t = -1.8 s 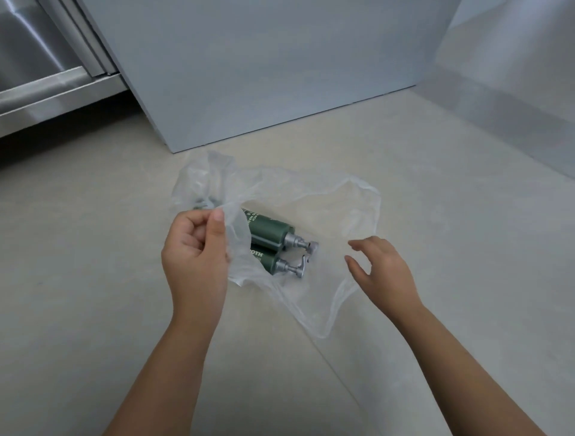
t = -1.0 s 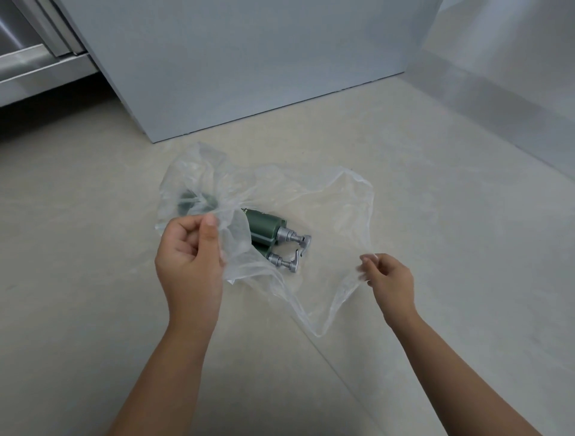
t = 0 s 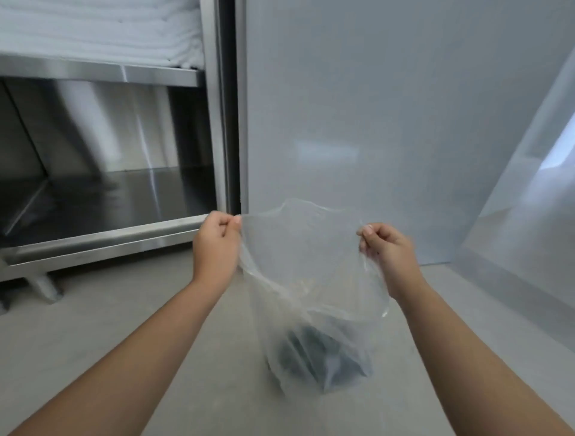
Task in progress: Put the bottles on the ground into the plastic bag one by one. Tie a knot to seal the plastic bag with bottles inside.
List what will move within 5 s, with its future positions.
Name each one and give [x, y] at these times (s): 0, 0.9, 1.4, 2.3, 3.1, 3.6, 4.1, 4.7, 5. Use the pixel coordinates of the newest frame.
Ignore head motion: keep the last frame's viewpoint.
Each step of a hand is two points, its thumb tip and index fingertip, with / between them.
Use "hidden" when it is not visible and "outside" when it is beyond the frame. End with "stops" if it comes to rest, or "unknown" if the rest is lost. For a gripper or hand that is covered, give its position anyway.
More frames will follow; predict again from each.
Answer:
clear plastic bag with green pump bottles: [314, 306] [338, 371] [323, 389] [324, 392] [322, 397] [322, 401] [318, 395] [314, 395] [311, 394]
left hand: [235, 214]/[235, 229] [267, 256]/[269, 271] [292, 277]/[292, 294] [306, 291]/[300, 288] [295, 289]/[287, 294] [301, 297]/[291, 300] [303, 314]/[299, 315] [304, 310]/[295, 302] [302, 301]/[303, 309]
right hand: [362, 228]/[358, 235] [353, 252]/[344, 266] [306, 265]/[310, 277] [299, 294]/[303, 290] [291, 296]/[300, 301] [298, 286]/[303, 296] [307, 287]/[311, 297] [308, 289]/[313, 296] [309, 295]/[314, 301]

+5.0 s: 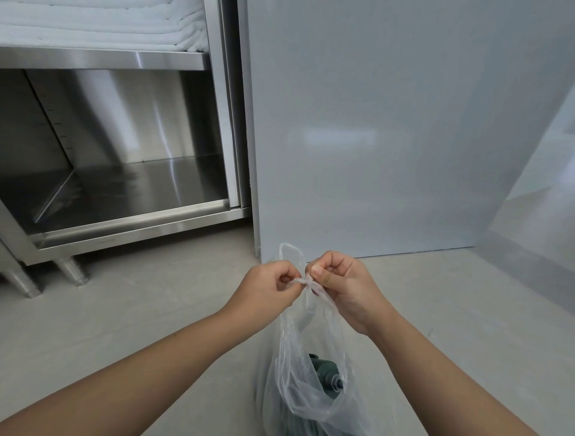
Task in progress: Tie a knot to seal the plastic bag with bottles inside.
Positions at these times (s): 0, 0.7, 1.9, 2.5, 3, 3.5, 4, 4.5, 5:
clear plastic bag with green pump bottles: [310, 369] [312, 370] [305, 362] [313, 356] [309, 342] [315, 361] [309, 370] [317, 366] [314, 362]
left hand: [304, 278]/[304, 286] [307, 288]/[311, 288] [281, 260]/[282, 263] [255, 274]/[256, 277] [237, 281]/[238, 285] [265, 273]/[269, 279] [272, 270]/[277, 279] [292, 275]/[293, 284] [288, 273]/[287, 284]
right hand: [309, 270]/[313, 276] [315, 272]/[321, 276] [312, 258]/[312, 263] [356, 278]/[353, 283] [376, 279]/[370, 285] [374, 273]/[367, 281] [339, 290]/[344, 301] [361, 281]/[361, 283] [370, 294]/[374, 282]

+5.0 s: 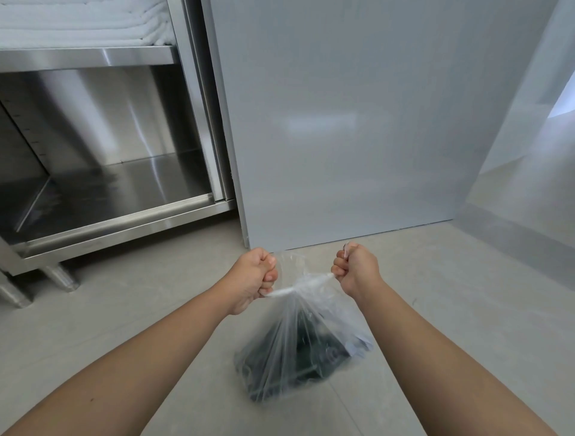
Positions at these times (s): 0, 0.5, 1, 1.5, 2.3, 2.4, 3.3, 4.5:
clear plastic bag with green pump bottles: [301, 334] [304, 333] [311, 333] [309, 335] [306, 338] [306, 341] [307, 335] [274, 97]
left hand: [271, 256]/[271, 266] [263, 248]/[263, 257] [277, 243]/[274, 254] [285, 245]/[290, 252] [285, 245]/[294, 251] [286, 246]/[293, 249] [295, 239]/[296, 244] [225, 91]/[223, 122]
right hand: [349, 269]/[352, 257] [335, 230]/[333, 242] [318, 222]/[314, 234] [296, 233]/[294, 243] [280, 256]/[282, 256] [280, 255]/[282, 256] [298, 242]/[296, 247] [294, 72]/[291, 55]

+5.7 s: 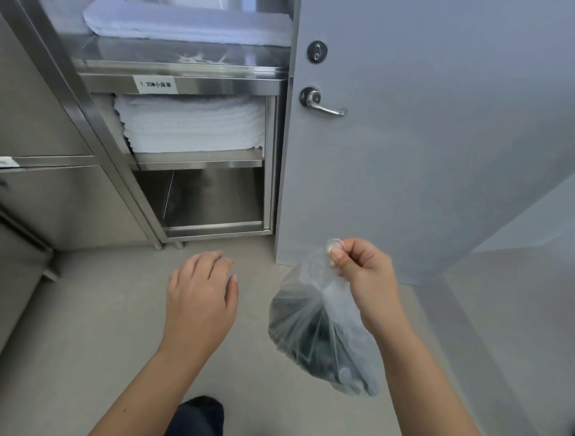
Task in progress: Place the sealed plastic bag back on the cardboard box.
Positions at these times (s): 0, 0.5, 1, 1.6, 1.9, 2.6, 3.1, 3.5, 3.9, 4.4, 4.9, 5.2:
clear plastic bag with green pump bottles: [323, 324] [210, 282] [72, 238] outside outside outside hidden hidden hidden hidden hidden hidden
left hand: [232, 277]/[225, 269] [133, 255]/[134, 251] [5, 237]/[8, 235] outside outside outside unknown
right hand: [330, 244]/[330, 256] [226, 204]/[220, 214] [92, 182]/[83, 192] outside outside outside unknown

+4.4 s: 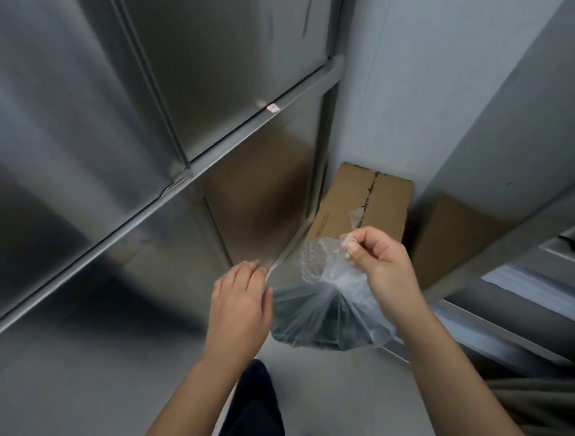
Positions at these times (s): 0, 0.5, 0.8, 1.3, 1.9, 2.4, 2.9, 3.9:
clear plastic bag with green pump bottles: [328, 301] [332, 187] [359, 147] [392, 122] [393, 108] [391, 128] [389, 150] [396, 148]
left hand: [266, 288]/[264, 277] [297, 176]/[298, 171] [326, 140]/[325, 136] [351, 125]/[352, 115] [360, 107]/[362, 98] [365, 109]/[363, 109] [370, 119]/[367, 124] [383, 131]/[382, 129]
right hand: [345, 242]/[341, 250] [363, 150]/[358, 149] [382, 111]/[379, 109] [412, 89]/[411, 88] [409, 82]/[407, 80] [421, 110]/[419, 107] [427, 143]/[425, 137] [437, 144]/[437, 145]

